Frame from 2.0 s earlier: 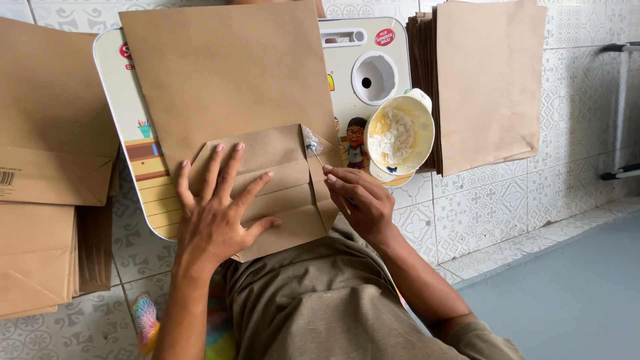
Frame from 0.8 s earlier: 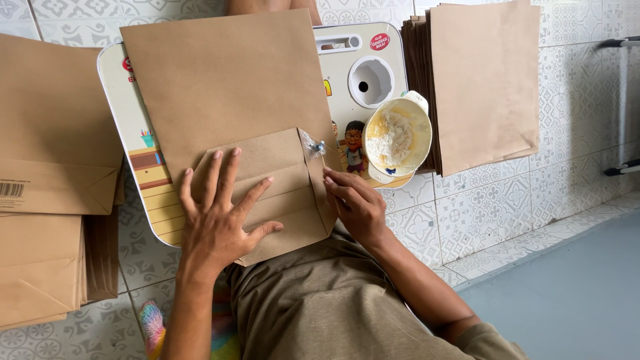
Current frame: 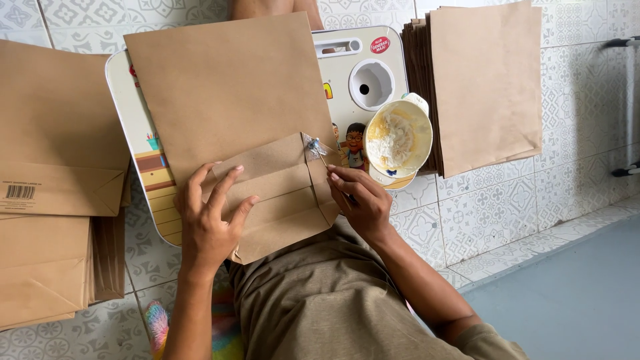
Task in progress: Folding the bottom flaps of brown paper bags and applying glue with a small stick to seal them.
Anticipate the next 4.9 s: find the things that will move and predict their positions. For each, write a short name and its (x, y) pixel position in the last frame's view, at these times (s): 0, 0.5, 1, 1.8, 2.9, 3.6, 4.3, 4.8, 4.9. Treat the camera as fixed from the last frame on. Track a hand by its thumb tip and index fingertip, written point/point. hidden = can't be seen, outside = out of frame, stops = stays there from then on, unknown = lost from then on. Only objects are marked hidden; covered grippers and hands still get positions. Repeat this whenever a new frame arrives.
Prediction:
thin glue stick with blue tip: (324, 161) (331, 163) (331, 163) (321, 163) (333, 164) (328, 171) (319, 176) (328, 171) (315, 174)
right hand: (332, 176)/(332, 178) (340, 179)/(341, 182) (339, 179)/(339, 183) (330, 180)/(331, 182) (345, 182)/(345, 185) (334, 190)/(333, 193) (327, 192)/(325, 197) (334, 189)/(333, 193) (323, 190)/(322, 195)

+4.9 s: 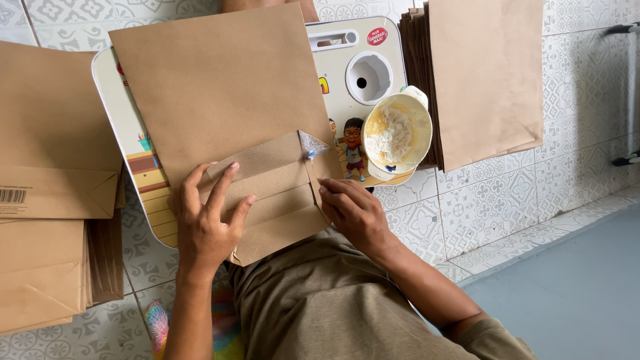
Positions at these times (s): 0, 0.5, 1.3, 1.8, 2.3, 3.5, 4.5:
thin glue stick with blue tip: (315, 172) (343, 164) (331, 161) (338, 163) (331, 168) (318, 165) (335, 165)
right hand: (323, 188)/(322, 194) (352, 180)/(351, 181) (341, 174)/(341, 179) (348, 176)/(349, 179) (344, 179)/(344, 182) (330, 178)/(330, 180) (346, 177)/(345, 180)

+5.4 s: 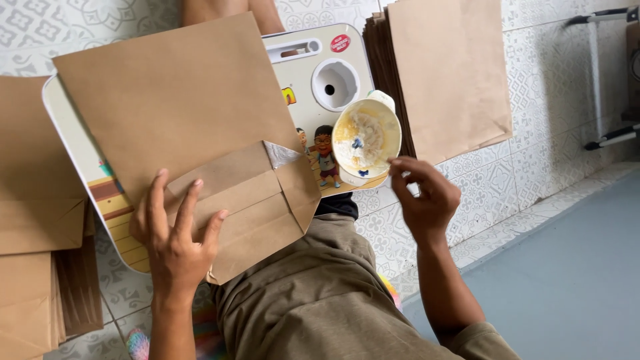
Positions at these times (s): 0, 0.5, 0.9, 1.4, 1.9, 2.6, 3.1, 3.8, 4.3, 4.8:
thin glue stick with blue tip: (378, 155) (404, 129) (400, 129) (413, 130) (399, 138) (401, 132) (392, 138) (396, 131) stops
left hand: (225, 212)/(201, 184) (221, 208)/(192, 185) (221, 207)/(194, 184) (221, 206)/(193, 181) (222, 206)/(192, 181) (221, 208)/(192, 182) (220, 208)/(191, 182) (219, 207)/(190, 182) (220, 207)/(192, 182) (222, 207)/(183, 179)
right hand: (393, 170)/(396, 163) (414, 133)/(412, 128) (412, 130)/(410, 127) (428, 130)/(429, 126) (411, 140)/(411, 135) (414, 135)/(411, 131) (406, 139)/(405, 134) (410, 134)/(408, 130) stops

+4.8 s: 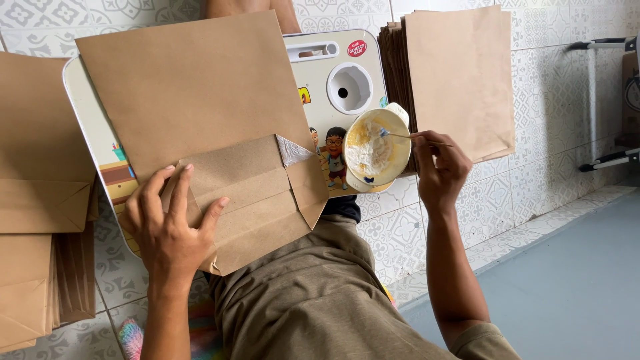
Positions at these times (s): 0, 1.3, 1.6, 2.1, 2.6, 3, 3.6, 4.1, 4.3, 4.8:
thin glue stick with blue tip: (404, 136) (319, 177) (176, 209) (173, 192) (185, 183) (184, 193) (186, 202) (192, 176) (188, 200) (186, 194)
brown paper bag with open bottom flaps: (206, 134) (211, 142) (204, 144) (187, 149) (188, 147) (191, 147) (191, 140) (199, 140) stops
left hand: (227, 198)/(191, 167) (199, 218)/(162, 195) (186, 226)/(154, 200) (187, 232)/(151, 203) (190, 232)/(152, 201) (191, 232)/(154, 200) (192, 232)/(151, 196) stops
right hand: (417, 140)/(416, 135) (324, 177)/(324, 180) (194, 211)/(183, 210) (191, 193)/(179, 193) (203, 182)/(192, 184) (195, 198)/(203, 204) (199, 203)/(210, 211) (206, 178)/(219, 186) (201, 200)/(212, 208) (198, 195)/(209, 205)

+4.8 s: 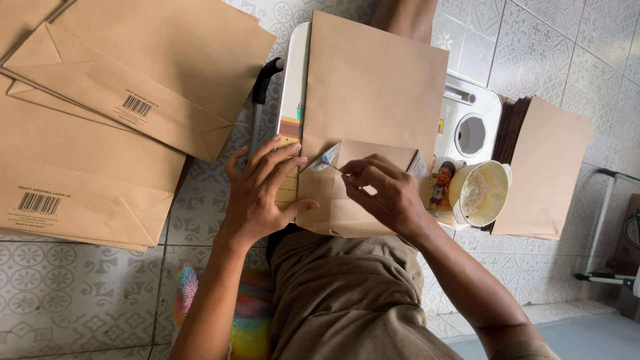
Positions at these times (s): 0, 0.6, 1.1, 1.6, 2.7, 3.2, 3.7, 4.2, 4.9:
thin glue stick with blue tip: (339, 170) (344, 158) (333, 172) (332, 176) (350, 161) (350, 174) (357, 165) (348, 180) (330, 177)
right hand: (348, 175)/(358, 187) (352, 166)/(363, 177) (341, 177)/(349, 188) (343, 181)/(352, 191) (361, 168)/(372, 179) (358, 182)/(367, 185) (365, 169)/(378, 172) (355, 186)/(368, 190) (340, 182)/(352, 186)

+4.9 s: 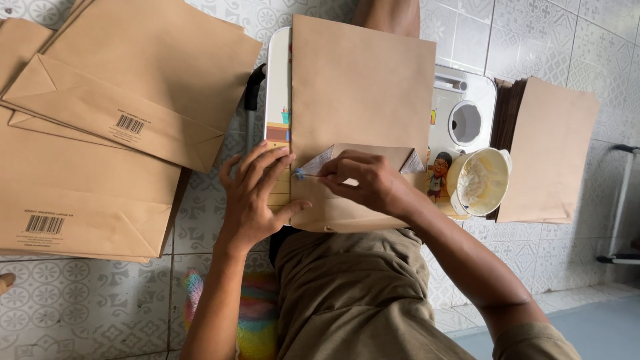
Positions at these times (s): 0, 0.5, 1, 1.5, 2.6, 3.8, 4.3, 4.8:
thin glue stick with blue tip: (316, 177) (325, 176) (341, 156) (341, 152) (321, 177) (317, 180) (344, 177) (344, 178)
right hand: (326, 181)/(339, 184) (336, 181)/(347, 185) (351, 160)/(364, 170) (351, 155)/(364, 165) (331, 182)/(345, 192) (325, 182)/(337, 191) (355, 181)/(368, 187) (352, 182)/(366, 190)

